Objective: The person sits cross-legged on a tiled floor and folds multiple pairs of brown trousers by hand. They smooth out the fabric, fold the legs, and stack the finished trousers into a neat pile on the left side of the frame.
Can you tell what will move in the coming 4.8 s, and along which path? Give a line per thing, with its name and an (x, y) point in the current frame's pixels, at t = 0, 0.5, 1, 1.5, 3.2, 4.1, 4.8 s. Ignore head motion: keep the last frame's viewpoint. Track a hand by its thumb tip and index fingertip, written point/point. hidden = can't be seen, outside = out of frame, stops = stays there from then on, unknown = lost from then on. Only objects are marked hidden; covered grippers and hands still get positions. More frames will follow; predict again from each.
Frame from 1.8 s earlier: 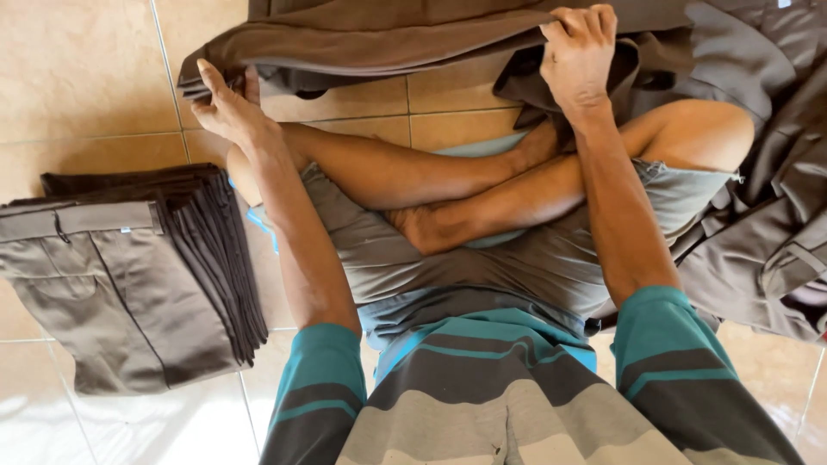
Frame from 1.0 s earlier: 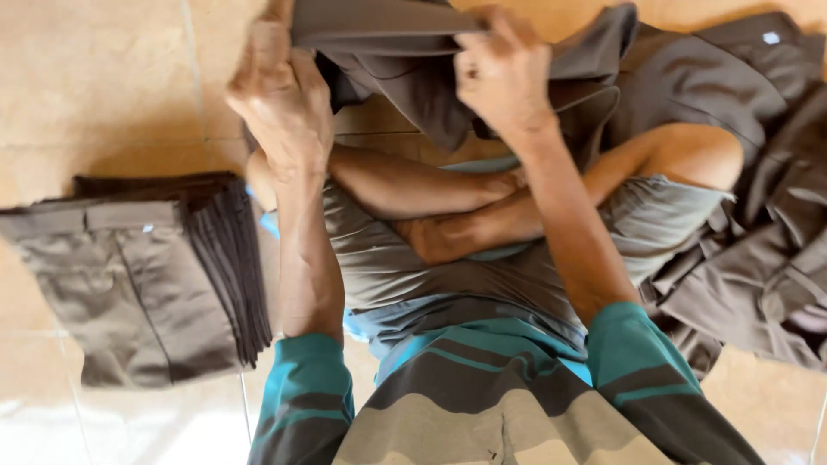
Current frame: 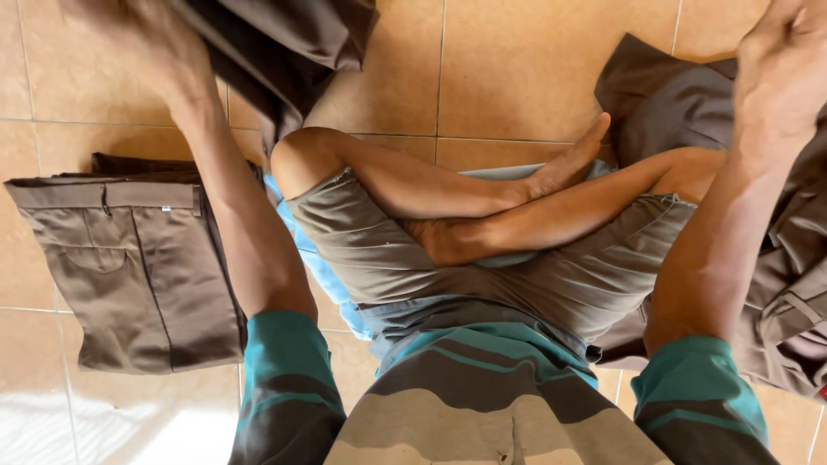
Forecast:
brown trousers: (291, 45) (425, 62) (432, 57) (414, 66) (478, 94) (380, 65) (456, 49)
right hand: (796, 18)/(769, 33) (552, 107)/(552, 114) (567, 97)/(598, 103) (576, 75)/(587, 85) (601, 64)/(605, 71) (494, 40)/(510, 38) (644, 42)/(657, 49)

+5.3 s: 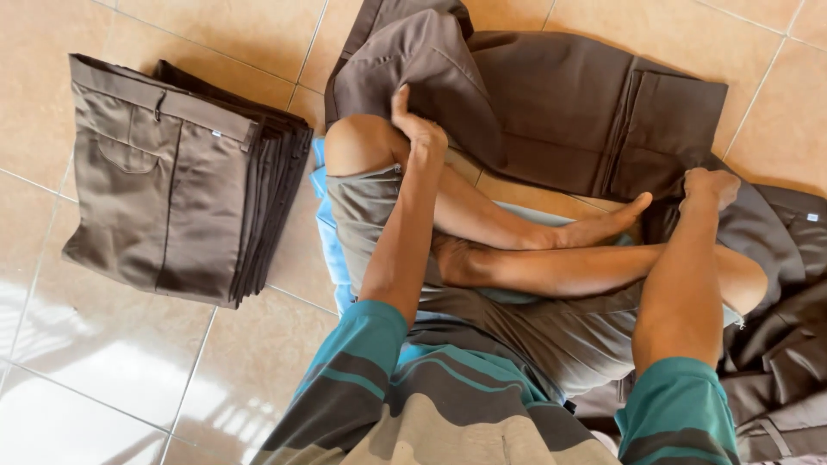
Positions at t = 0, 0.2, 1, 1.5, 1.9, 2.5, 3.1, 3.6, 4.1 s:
brown trousers: (523, 106) (524, 106) (490, 83) (475, 76) (485, 67) (452, 60) (492, 73) (490, 73) (496, 78)
left hand: (405, 84)/(408, 83) (374, 89)/(382, 95) (352, 74)/(344, 86) (574, 148)/(563, 133) (614, 167)/(613, 161) (463, 103)/(450, 98) (494, 120)/(487, 112) (477, 112)/(471, 105) (479, 110)/(472, 103)
right hand: (697, 178)/(709, 175) (694, 184)/(703, 181) (677, 178)/(687, 185) (675, 173)/(688, 180) (706, 153)/(690, 187) (658, 136)/(665, 151) (642, 146)/(661, 153) (642, 149)/(651, 151) (646, 153)/(651, 155)

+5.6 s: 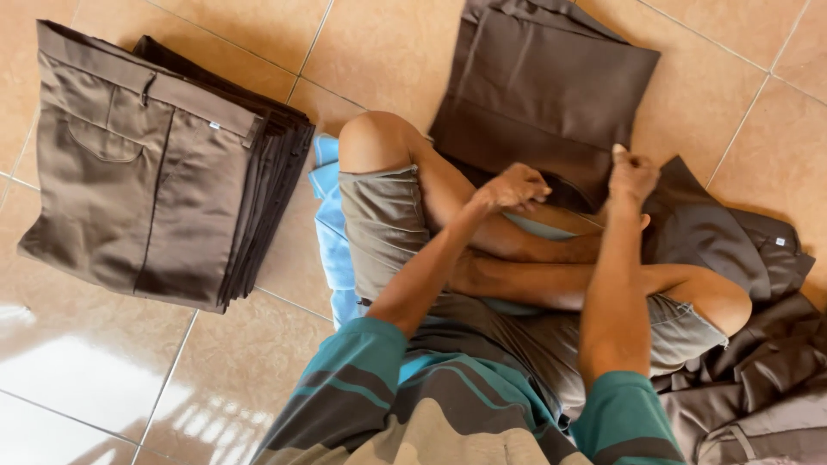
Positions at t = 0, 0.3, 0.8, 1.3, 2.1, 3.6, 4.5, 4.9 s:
brown trousers: (543, 103) (565, 111) (561, 111) (559, 110) hidden (537, 126) (530, 131) (525, 120)
left hand: (550, 178)/(542, 178) (484, 114)/(466, 101) (490, 101)/(459, 100) (506, 107)/(498, 78) unknown
right hand: (612, 143)/(615, 156) (632, 162)/(628, 169) (613, 160)/(621, 172) (616, 160)/(628, 174) (609, 163)/(619, 173) (535, 157)/(540, 180) (525, 164)/(527, 184) (540, 167)/(545, 191)

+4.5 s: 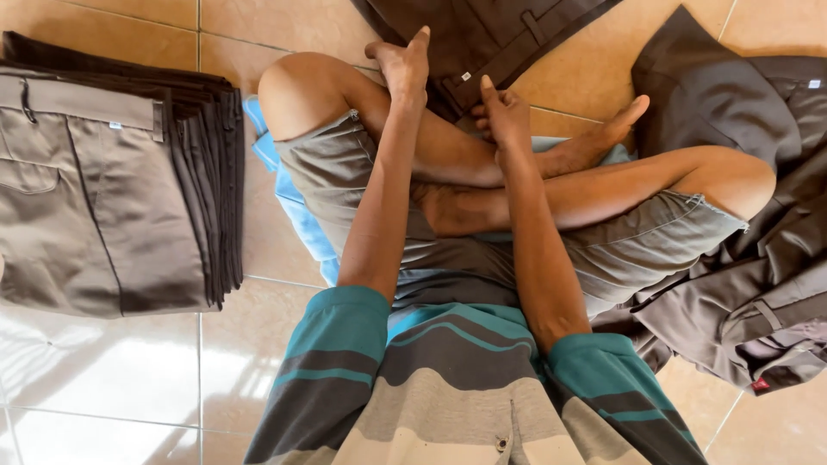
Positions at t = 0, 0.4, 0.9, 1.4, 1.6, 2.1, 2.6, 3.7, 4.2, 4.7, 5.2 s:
brown trousers: (478, 36) (471, 22) (528, 1) outside outside outside outside outside outside outside outside
left hand: (420, 30)/(386, 47) (410, 65)/(408, 51) (405, 5)/outside (473, 85)/(452, 90) outside outside (397, 1)/outside (395, 27)/(378, 13) (394, 30)/(384, 21) (415, 15)/outside (416, 16)/outside
right hand: (481, 80)/(489, 103) (501, 78)/(510, 107) (605, 43)/(629, 46) (617, 44)/outside (582, 69)/(611, 28) (619, 20)/(643, 8) (597, 24)/(613, 35) (583, 25)/(603, 29) (588, 23)/(604, 22) (564, 24)/outside (593, 22)/outside

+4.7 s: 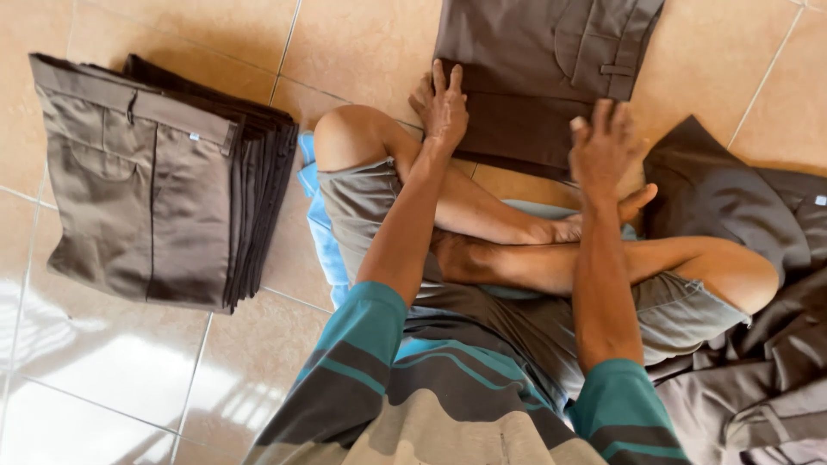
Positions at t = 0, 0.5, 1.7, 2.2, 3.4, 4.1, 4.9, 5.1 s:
brown trousers: (536, 78) (542, 76) (520, 61) (252, 71) (178, 201) stops
brown trousers: (724, 194) (724, 194) (724, 194) (724, 194) (724, 194) (724, 194) (791, 247) outside
left hand: (460, 94)/(457, 65) (460, 95)/(458, 65) (434, 68)/(425, 68) (183, 96)/(167, 88) (557, 25)/outside (695, 219)/(720, 186) outside outside
right hand: (585, 121)/(605, 101) (613, 124)/(646, 109) (609, 72)/(617, 72) outside (673, 72)/(712, 41) (721, 266)/(782, 257) (764, 288)/(781, 277) outside

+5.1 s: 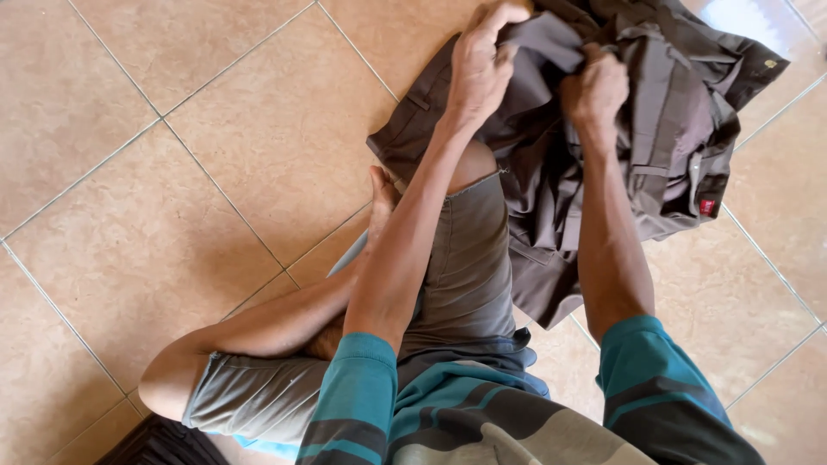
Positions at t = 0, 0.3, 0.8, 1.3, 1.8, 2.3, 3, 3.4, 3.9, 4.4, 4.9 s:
brown trousers: (530, 71) (557, 58) (481, 75) (410, 84) (335, 124) (388, 104) (297, 182) (232, 231) (319, 178) (333, 165) (406, 110)
left hand: (500, 54)/(525, 19) (554, 70)/(529, 1) (471, 46)/(475, 41) (353, 23)/(340, 40) (180, 136)/(169, 133) (343, 118)/(335, 101) (238, 202)/(236, 212) (127, 294)/(122, 300) (274, 216)/(271, 228) (341, 192)/(288, 191) (390, 158)/(376, 121)
right hand: (582, 83)/(575, 57) (648, 45)/(646, 8) (498, 28)/(522, 12) (444, 132)/(466, 68) (451, 126)/(458, 117) (443, 58)/(439, 47) (291, 185)/(290, 164) (275, 232)/(264, 191) (355, 171)/(344, 155) (356, 171)/(355, 148) (424, 134)/(443, 109)

